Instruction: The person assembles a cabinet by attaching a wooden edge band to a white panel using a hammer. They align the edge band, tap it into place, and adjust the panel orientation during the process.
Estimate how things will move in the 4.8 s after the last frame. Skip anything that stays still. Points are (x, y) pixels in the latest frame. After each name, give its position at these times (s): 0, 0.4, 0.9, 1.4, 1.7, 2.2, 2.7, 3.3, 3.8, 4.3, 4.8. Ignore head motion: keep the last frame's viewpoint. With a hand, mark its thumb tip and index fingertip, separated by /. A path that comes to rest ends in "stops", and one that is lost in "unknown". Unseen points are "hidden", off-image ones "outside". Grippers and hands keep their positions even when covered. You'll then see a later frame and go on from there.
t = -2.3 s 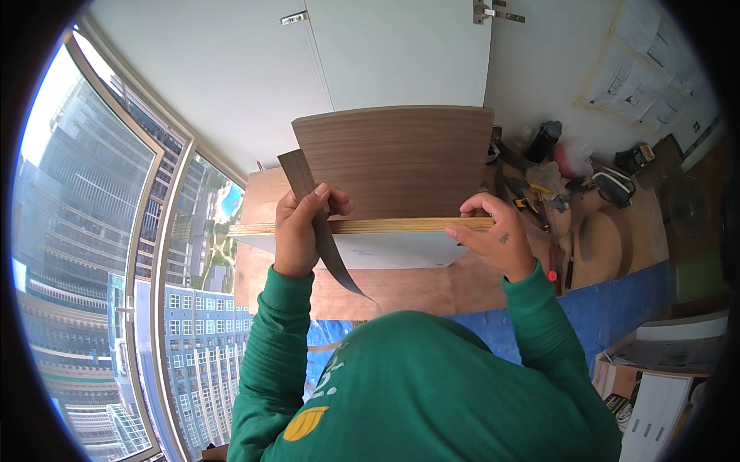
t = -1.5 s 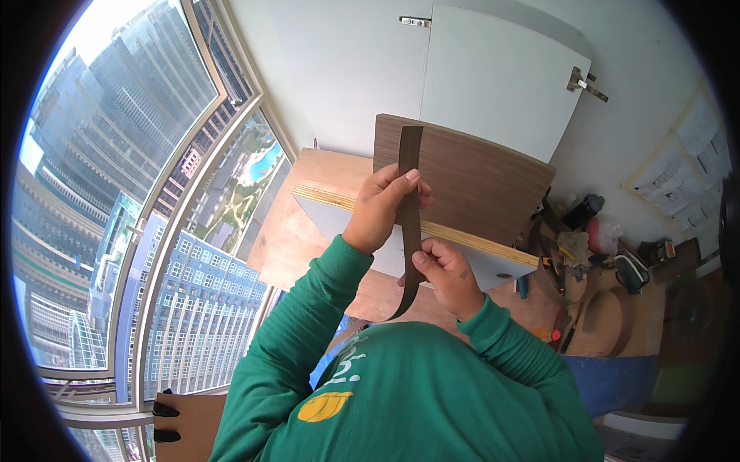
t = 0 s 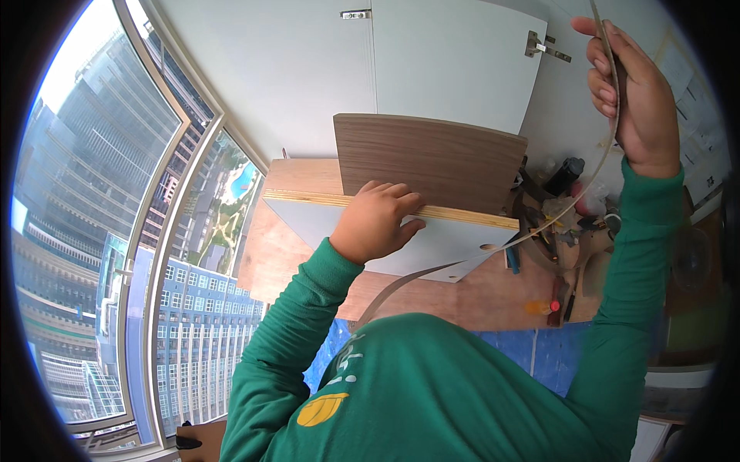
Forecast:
wood-grain edge band strip: (599, 169) (612, 169) (421, 94) (456, 164) (500, 186) (511, 196) (511, 203) (515, 203) (513, 200) (515, 197) (518, 193)
white plywood panel: (422, 245) (387, 242) (378, 238) (359, 234) (364, 236) (372, 239) (380, 239) (382, 241) (381, 239) stops
left hand: (420, 224)/(416, 206) (355, 215)/(337, 203) (300, 213)/(291, 195) (298, 212)/(292, 191) (301, 213)/(293, 191) (286, 206)/(291, 189) (301, 217)/(287, 193) (315, 212)/(291, 194) (320, 214)/(292, 192) (321, 214)/(294, 189) (302, 207)/(292, 186)
right hand: (608, 24)/(571, 24) (544, 20)/(519, 15) (416, 94)/(432, 92) (452, 204)/(470, 177) (490, 237)/(508, 209) (506, 244)/(521, 222) (501, 244)/(518, 222) (500, 238)/(518, 221) (500, 237)/(518, 221) (501, 233)/(519, 217) (503, 230)/(521, 215)

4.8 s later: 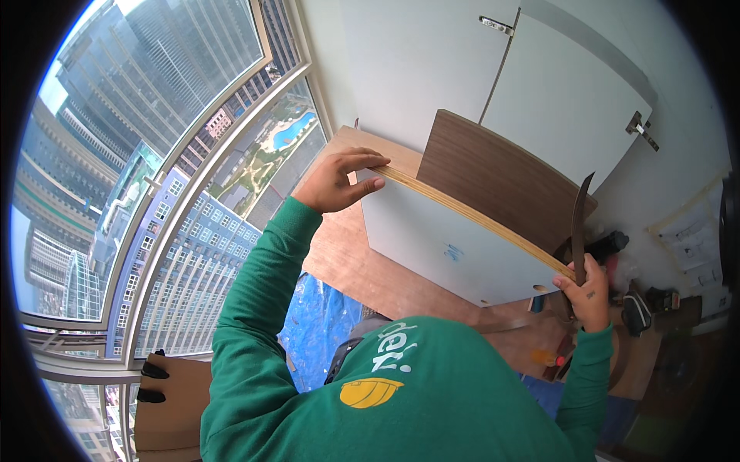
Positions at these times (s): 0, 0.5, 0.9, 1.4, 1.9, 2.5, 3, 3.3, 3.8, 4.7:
left hand: (389, 190)/(383, 165) (387, 174)/(388, 161) (387, 178)/(394, 175) (363, 171)/(364, 164) (386, 183)/(394, 178) (393, 207)/(393, 205) (379, 198)/(362, 198) (395, 182)/(348, 152) (428, 197)/(347, 152) (428, 198)/(355, 153)

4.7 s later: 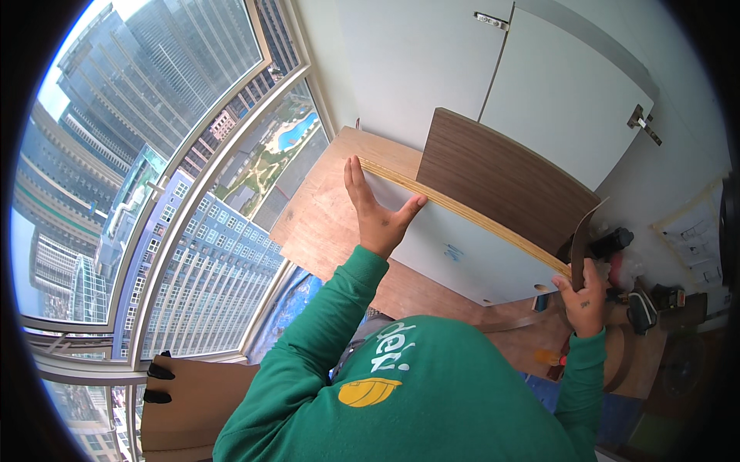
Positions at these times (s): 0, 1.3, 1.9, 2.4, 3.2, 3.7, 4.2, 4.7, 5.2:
wood-grain edge band strip: (577, 259) (576, 263) (576, 265) (576, 266) (573, 270) (572, 269) (569, 265) (572, 257) (601, 223)
white plywood panel: (456, 246) (454, 247) (453, 247) (451, 247) (452, 249) (452, 250) (453, 247) (474, 253) (456, 245)
left hand: (424, 199)/(351, 156) (430, 212)/(381, 162) (407, 202)/(416, 201) (404, 229)/(401, 224) (414, 220)/(418, 217) (411, 201)/(413, 199) (426, 308)/(433, 293) (464, 261)/(457, 258) (372, 164)/(370, 151)
right hand: (556, 277)/(570, 266) (554, 279)/(572, 275) (553, 280)/(571, 275) (553, 279)/(570, 274) (551, 282)/(569, 276) (550, 283)/(569, 273) (550, 283)/(571, 269) (552, 282)/(574, 271) (593, 256)/(598, 240)

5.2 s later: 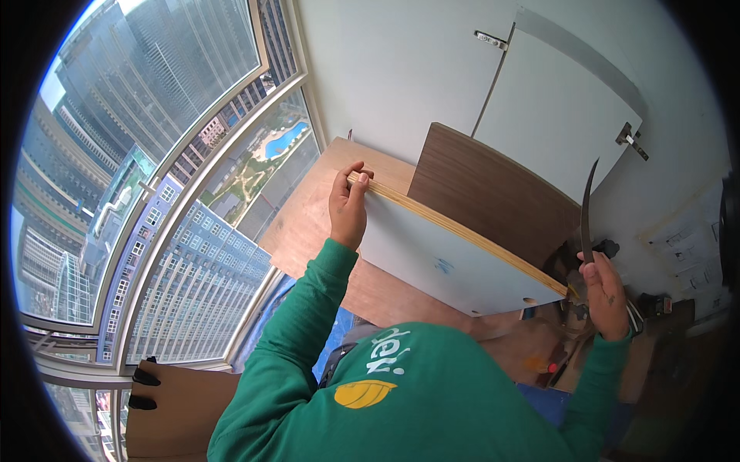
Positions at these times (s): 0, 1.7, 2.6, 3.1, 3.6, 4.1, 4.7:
wood-grain edge band strip: (586, 237) (472, 219) (472, 213) (470, 216) stops
white plywood panel: (445, 258) (424, 246) (420, 242) stops
left hand: (365, 177)/(363, 164) (349, 181)/(347, 184) (347, 177)/(360, 174) (347, 182)/(356, 177) (346, 187)/(356, 177) stops
right hand: (579, 268)/(584, 253) (478, 260)/(482, 208) (477, 254)/(481, 205) (475, 257)/(479, 208) stops

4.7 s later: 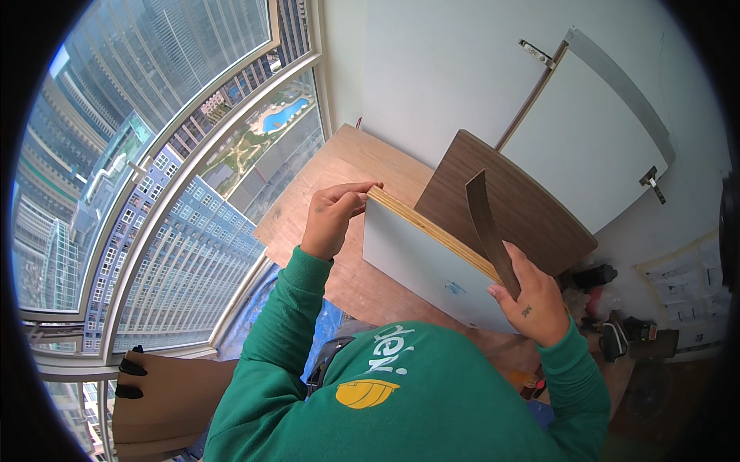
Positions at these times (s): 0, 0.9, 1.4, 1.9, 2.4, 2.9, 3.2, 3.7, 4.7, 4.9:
wood-grain edge band strip: (495, 248) (504, 241) (547, 226) (489, 207) (456, 194) (452, 190) (454, 190) (453, 190) (451, 198) (451, 200)
white plywood panel: (437, 268) (441, 264) (453, 269) (452, 264) (447, 262) stops
left hand: (358, 197)/(375, 184) (366, 197)/(374, 181) (383, 195)/(384, 168) (373, 181)/(387, 164) (374, 176)/(389, 167) (379, 184)/(387, 170) (382, 185)/(388, 170) stops
right hand: (493, 289)/(505, 241) (503, 272)/(516, 228) (553, 252)/(553, 206) (511, 231)/(494, 190) (489, 211)/(469, 191) (475, 200)/(466, 187) (474, 199)/(464, 186) (475, 200)/(465, 187) (475, 207)/(464, 195) (476, 212)/(464, 198)

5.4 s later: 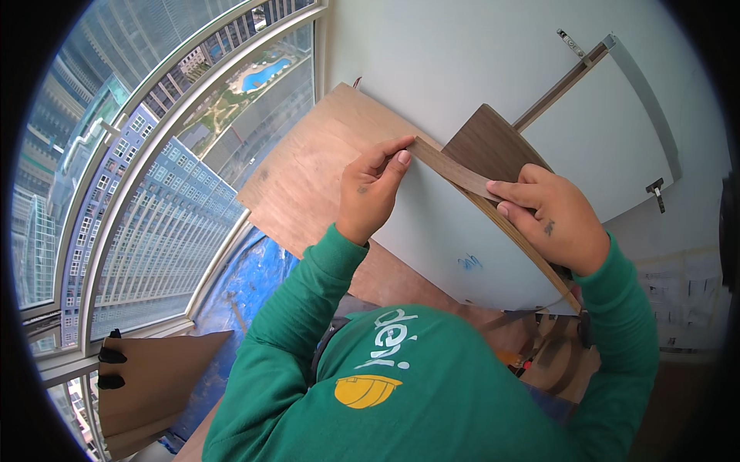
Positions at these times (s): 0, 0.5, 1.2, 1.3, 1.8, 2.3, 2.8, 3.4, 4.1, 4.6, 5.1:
wood-grain edge band strip: (479, 186) (473, 190) (471, 193) (471, 193) (470, 193) (472, 193) (471, 194) (498, 219) (511, 242) stops
white plywood panel: (465, 243) (463, 245) (461, 245) (461, 245) (461, 244) (462, 244) (463, 243) (473, 249) (477, 250) stops
left hand: (406, 155)/(408, 141) (403, 154)/(406, 140) (401, 153)/(406, 140) (401, 153)/(406, 139) (401, 152)/(406, 139) (401, 150)/(408, 139) (417, 161)/(426, 145) (445, 206)/(454, 188) (437, 203)/(448, 188) (434, 202)/(443, 186) (468, 222)/(478, 211)
right hand: (507, 206)/(495, 188) (501, 215)/(488, 191) (498, 217)/(484, 193) (498, 218)/(484, 193) (497, 219)/(482, 194) (497, 220)/(482, 194) (494, 220)/(481, 197) (510, 235)/(508, 213) (528, 261)/(542, 273) (521, 257)/(534, 274) (524, 250)/(533, 266)

